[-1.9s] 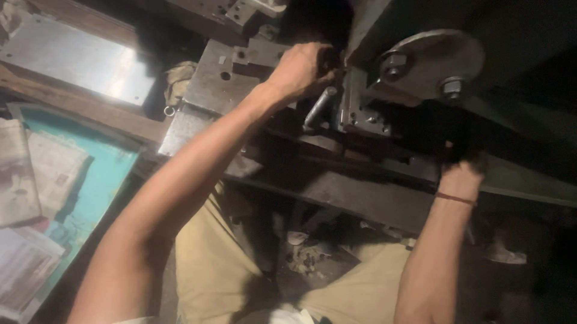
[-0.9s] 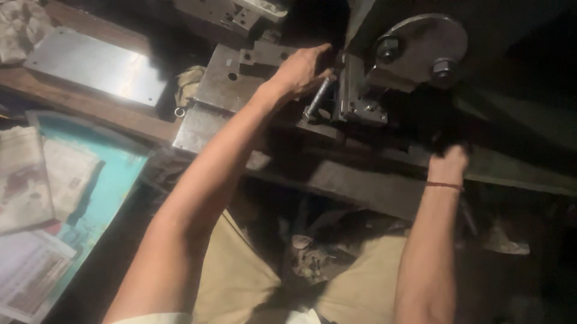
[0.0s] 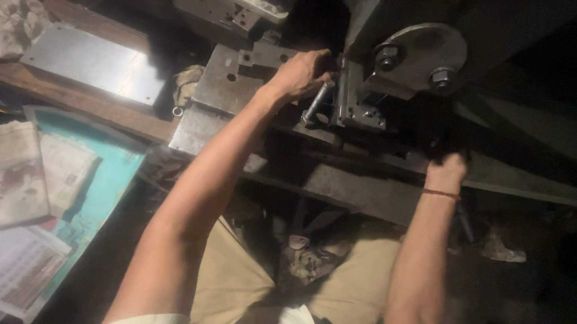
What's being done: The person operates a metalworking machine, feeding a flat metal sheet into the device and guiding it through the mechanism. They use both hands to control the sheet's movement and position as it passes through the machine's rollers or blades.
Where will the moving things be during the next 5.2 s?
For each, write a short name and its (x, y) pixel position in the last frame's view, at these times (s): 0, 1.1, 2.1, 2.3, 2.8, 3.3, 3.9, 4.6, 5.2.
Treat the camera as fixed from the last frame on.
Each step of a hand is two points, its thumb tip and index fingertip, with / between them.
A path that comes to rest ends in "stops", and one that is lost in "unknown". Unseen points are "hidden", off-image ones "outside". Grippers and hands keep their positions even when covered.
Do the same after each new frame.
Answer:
left hand: (329, 75)/(325, 46) (325, 75)/(318, 62) (308, 72)/(322, 59) (305, 75)/(321, 58) (318, 104)/(320, 86) (325, 139)/(332, 129) (323, 105)/(326, 90) (334, 94)/(335, 68) (320, 89)/(336, 68)
right hand: (459, 129)/(457, 119) (473, 140)/(463, 123) (459, 125)/(452, 115) (455, 128)/(448, 117) (449, 111)/(444, 98) (437, 76)/(427, 60) (469, 93)/(461, 71) (472, 147)/(468, 137) (470, 145)/(467, 137)

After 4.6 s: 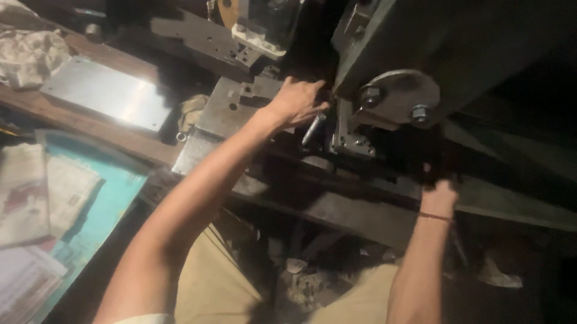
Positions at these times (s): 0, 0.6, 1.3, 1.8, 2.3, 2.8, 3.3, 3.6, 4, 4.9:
left hand: (320, 103)/(322, 79) (307, 98)/(322, 79) (309, 95)/(323, 78) (311, 101)/(321, 78) (304, 102)/(323, 79) (317, 107)/(312, 80) (324, 108)/(311, 75) (326, 108)/(314, 73) (328, 108)/(316, 74) (321, 101)/(321, 70)
right hand: (451, 159)/(447, 150) (449, 157)/(446, 149) (447, 155)/(444, 145) (451, 168)/(445, 152) (465, 167)/(458, 154) (462, 161)/(454, 143) (450, 155)/(445, 143) (449, 156)/(443, 141) (451, 161)/(445, 149) (456, 164)/(450, 146)

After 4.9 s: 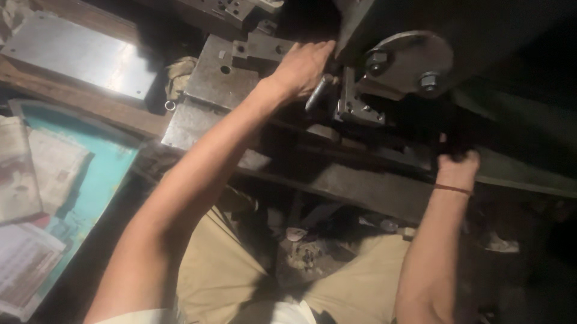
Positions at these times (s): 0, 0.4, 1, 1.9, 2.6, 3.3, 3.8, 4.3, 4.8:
left hand: (331, 74)/(331, 38) (318, 70)/(326, 41) (310, 69)/(322, 43) (316, 68)/(322, 40) (317, 62)/(330, 44) (315, 74)/(322, 43) (313, 73)/(318, 45) (324, 78)/(321, 44) (313, 69)/(318, 43)
right hand: (473, 138)/(467, 119) (470, 127)/(462, 114) (466, 126)/(461, 115) (460, 127)/(457, 114) (466, 128)/(458, 114) (465, 127)/(459, 114) (463, 128)/(457, 115) (456, 123)/(451, 113) (465, 129)/(457, 115)

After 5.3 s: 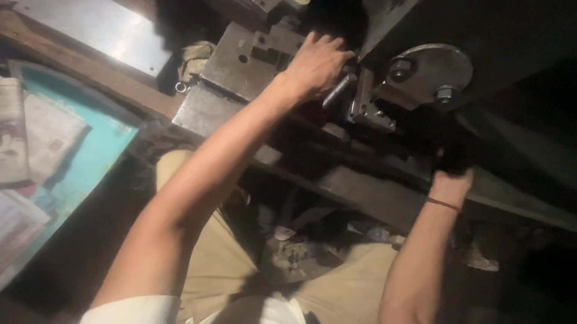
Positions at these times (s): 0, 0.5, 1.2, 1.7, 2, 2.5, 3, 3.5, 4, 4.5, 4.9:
flat metal sheet with punched slots: (288, 54) (286, 58) (281, 60) (276, 60) (276, 58) (276, 58) (283, 59) (280, 59) stops
left hand: (341, 71)/(347, 53) (343, 62)/(351, 36) (339, 72)/(347, 42) (343, 81)/(346, 43) (334, 68)/(345, 39) (330, 66)/(346, 47) (352, 70)/(354, 38) (338, 63)/(355, 41) (332, 71)/(348, 49) (337, 66)/(350, 47) (335, 63)/(351, 43)
right hand: (472, 143)/(466, 128) (481, 138)/(474, 121) (472, 140)/(466, 127) (466, 133)/(461, 124) (470, 142)/(465, 130) (476, 147)/(469, 131) (485, 149)/(479, 130) (475, 138)/(467, 123) (472, 143)/(468, 132) stops

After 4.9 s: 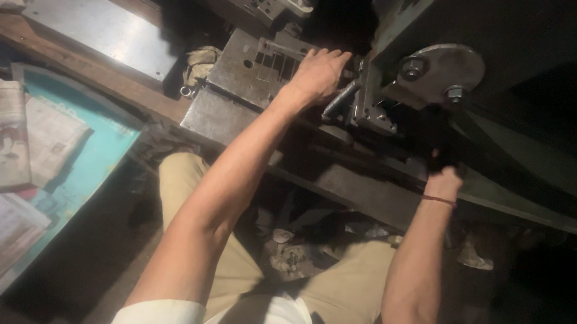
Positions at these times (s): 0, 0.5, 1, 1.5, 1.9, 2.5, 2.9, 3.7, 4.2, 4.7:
flat metal sheet with punched slots: (275, 65) (278, 62) (279, 62) (281, 61) (273, 61) (268, 65) (267, 68) (264, 64) (260, 57) (267, 57)
left hand: (332, 67)/(348, 48) (337, 77)/(351, 56) (350, 77)/(351, 44) (350, 77)/(352, 47) (339, 74)/(344, 53) (328, 74)/(343, 53) (342, 85)/(344, 54) (330, 73)/(342, 50) (333, 77)/(340, 56) (346, 84)/(352, 48)
right hand: (461, 147)/(457, 136) (471, 154)/(465, 139) (478, 155)/(472, 137) (477, 140)/(470, 124) (472, 138)/(464, 123) (462, 141)/(457, 128) (459, 143)/(454, 129) (464, 152)/(459, 135) (462, 153)/(457, 137) (473, 148)/(467, 131)

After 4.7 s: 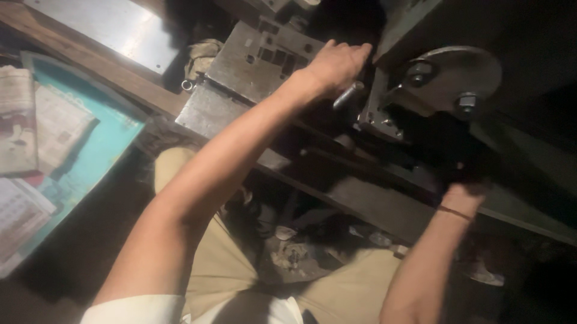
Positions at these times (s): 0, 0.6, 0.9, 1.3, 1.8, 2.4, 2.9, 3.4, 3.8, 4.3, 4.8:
flat metal sheet with punched slots: (279, 51) (284, 59) (275, 56) (271, 58) (274, 61) (275, 51) (276, 55) (270, 61) (275, 61) (268, 63) (278, 63)
left hand: (359, 83)/(368, 45) (358, 85)/(362, 50) (343, 69)/(360, 48) (337, 68)/(354, 47) (346, 76)/(359, 48) (354, 65)/(365, 50) (350, 75)/(360, 52) (349, 71)/(360, 48) (357, 79)/(362, 42) (356, 77)/(361, 44) (360, 81)/(369, 51)
right hand: (493, 155)/(488, 137) (491, 149)/(483, 131) (480, 150)/(471, 133) (483, 155)/(479, 137) (480, 154)/(475, 136) (488, 158)/(480, 143) (492, 152)/(484, 137) (476, 147)/(471, 134) (482, 147)/(475, 133) (479, 152)/(474, 137) (492, 156)/(490, 137)

